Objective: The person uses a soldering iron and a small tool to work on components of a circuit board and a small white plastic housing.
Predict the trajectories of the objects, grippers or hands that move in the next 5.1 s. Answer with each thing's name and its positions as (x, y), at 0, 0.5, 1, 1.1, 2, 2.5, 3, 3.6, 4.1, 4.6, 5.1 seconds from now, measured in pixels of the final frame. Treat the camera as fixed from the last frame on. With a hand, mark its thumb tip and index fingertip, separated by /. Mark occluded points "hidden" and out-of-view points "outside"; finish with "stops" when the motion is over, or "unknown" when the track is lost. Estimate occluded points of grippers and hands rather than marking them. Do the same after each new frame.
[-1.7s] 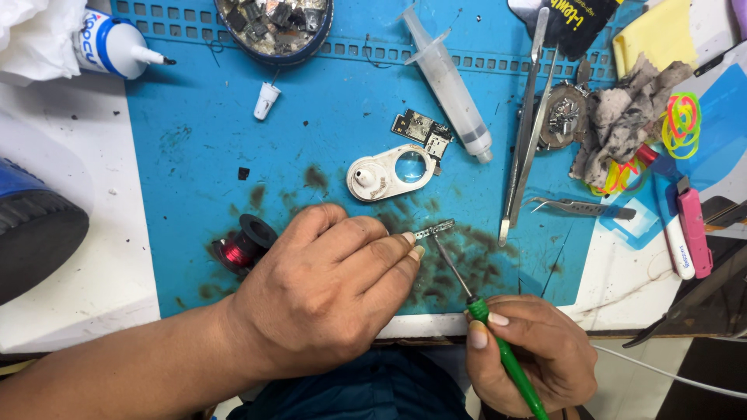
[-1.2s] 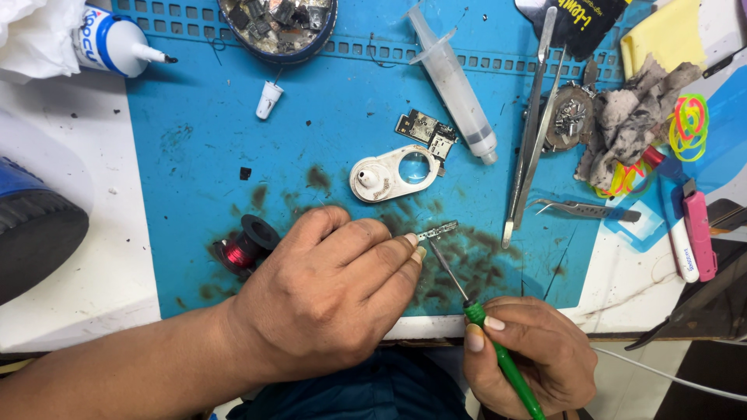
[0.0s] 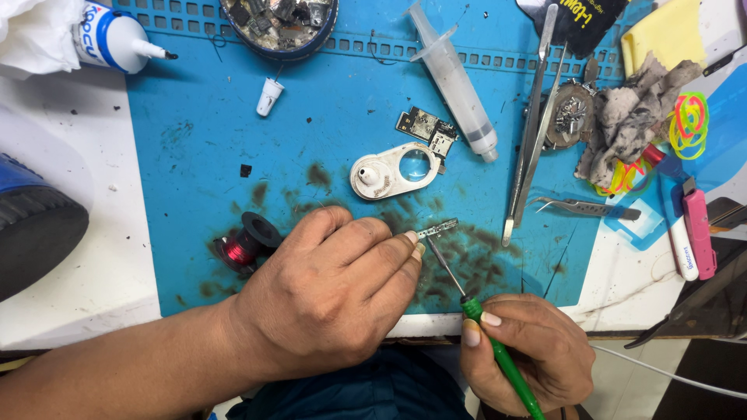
green soldering iron: (480, 320) (480, 319) (480, 319) (480, 319) (479, 319) (482, 320) (503, 329) (583, 342) (566, 335) (539, 344) (491, 330)
phone circuit board with narrow arm: (431, 231) (430, 231) (431, 231) (431, 232) (430, 232) (431, 231) (435, 242) (439, 249) (438, 251) (434, 246) (433, 239)
left hand: (403, 281)/(414, 251) (402, 280)/(413, 250) (404, 280)/(411, 250) (404, 281)/(411, 251) (404, 279)/(408, 252) (405, 280)/(410, 253) (402, 290)/(414, 259) (403, 291)/(416, 269) (406, 289)/(415, 269) (403, 284)/(406, 268) (398, 283)/(413, 260)
right hand: (471, 313)/(494, 313) (471, 313)/(495, 313) (470, 312)/(494, 313) (471, 311)/(495, 313) (472, 312)/(494, 314) (475, 314)/(499, 314) (500, 329)/(528, 324) (578, 332)/(598, 332) (564, 326)/(583, 329) (535, 339)/(560, 337) (483, 326)/(507, 325)

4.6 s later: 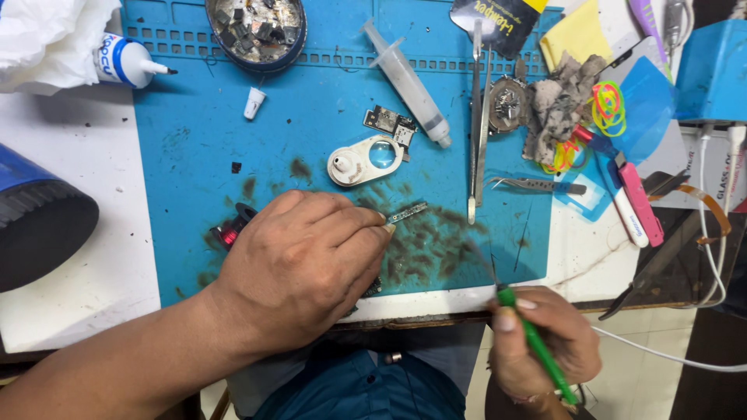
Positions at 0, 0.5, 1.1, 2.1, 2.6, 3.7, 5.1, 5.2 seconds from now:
green soldering iron: (514, 309) (466, 297) (463, 291) (460, 292) stops
right hand: (510, 306)/(530, 300) (459, 295)/(479, 289) (456, 294)/(479, 286) (454, 293)/(476, 285) (452, 293)/(472, 286) stops

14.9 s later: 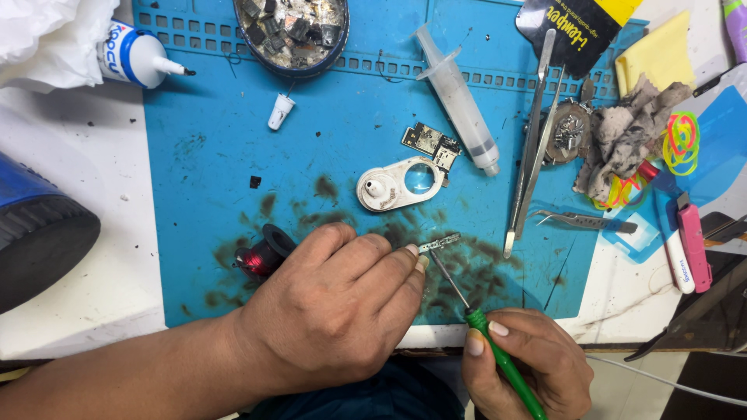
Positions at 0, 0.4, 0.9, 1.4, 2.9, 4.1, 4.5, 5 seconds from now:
green soldering iron: (483, 329) (487, 329) (523, 326) (554, 247) (534, 230) stops
spool of red copper wire: (264, 253) (264, 253) (264, 253) (264, 253) (253, 251) (243, 263) (230, 267) (234, 271)
right hand: (472, 329)/(504, 329) (479, 331)/(510, 328) (499, 339)/(516, 316) (458, 243)/(537, 223) (450, 241)/(516, 210) (449, 242)/(512, 212) stops

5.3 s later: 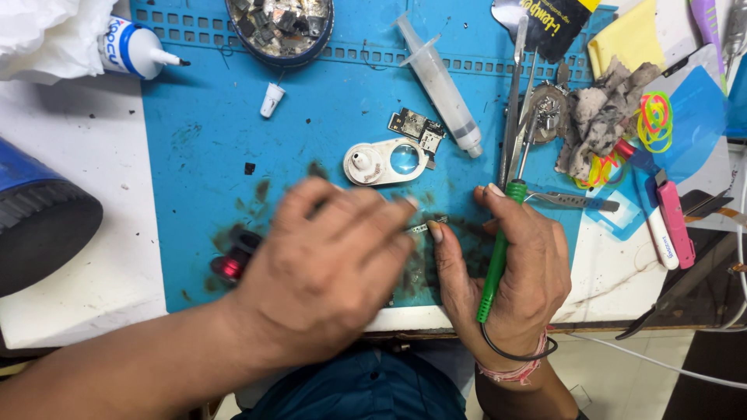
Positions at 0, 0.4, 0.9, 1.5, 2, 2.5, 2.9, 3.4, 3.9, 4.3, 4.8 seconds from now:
green soldering iron: (512, 207) (511, 207) (510, 207) (509, 209) (508, 208) (507, 208) (506, 208) (507, 209) (504, 213) (499, 230) (489, 242)
white plastic magnifier loupe: (385, 162) (385, 162) (385, 162) (385, 162) (385, 162) (385, 162) (385, 162) (385, 162) (384, 162) (416, 223) (414, 230)
spool of red copper wire: (236, 258) (242, 263) (234, 263) (239, 264) (237, 262) (219, 261) (202, 245) stops
phone circuit board with narrow arm: (419, 228) (435, 221) (438, 220) (439, 222) (440, 221) (416, 231) (414, 231) (415, 231) (409, 238) (385, 297) (385, 297)
left hand: (397, 272)/(409, 239) (399, 272)/(409, 242) (403, 273)/(414, 244) (399, 273)/(410, 245) (406, 273)/(413, 246) (413, 275)/(413, 251) (416, 279)/(427, 224) (385, 237)/(401, 212) (378, 198)/(371, 128) (414, 246)/(410, 192) (404, 268)/(407, 215)
right hand: (438, 224)/(491, 190) (438, 225)/(489, 191) (438, 225)/(489, 191) (438, 225)/(488, 190) (440, 225)/(487, 189) (438, 225)/(486, 191) (439, 226)/(487, 189) (436, 226)/(487, 190) (436, 230)/(483, 195) (456, 244)/(485, 220) (460, 252)/(471, 232)

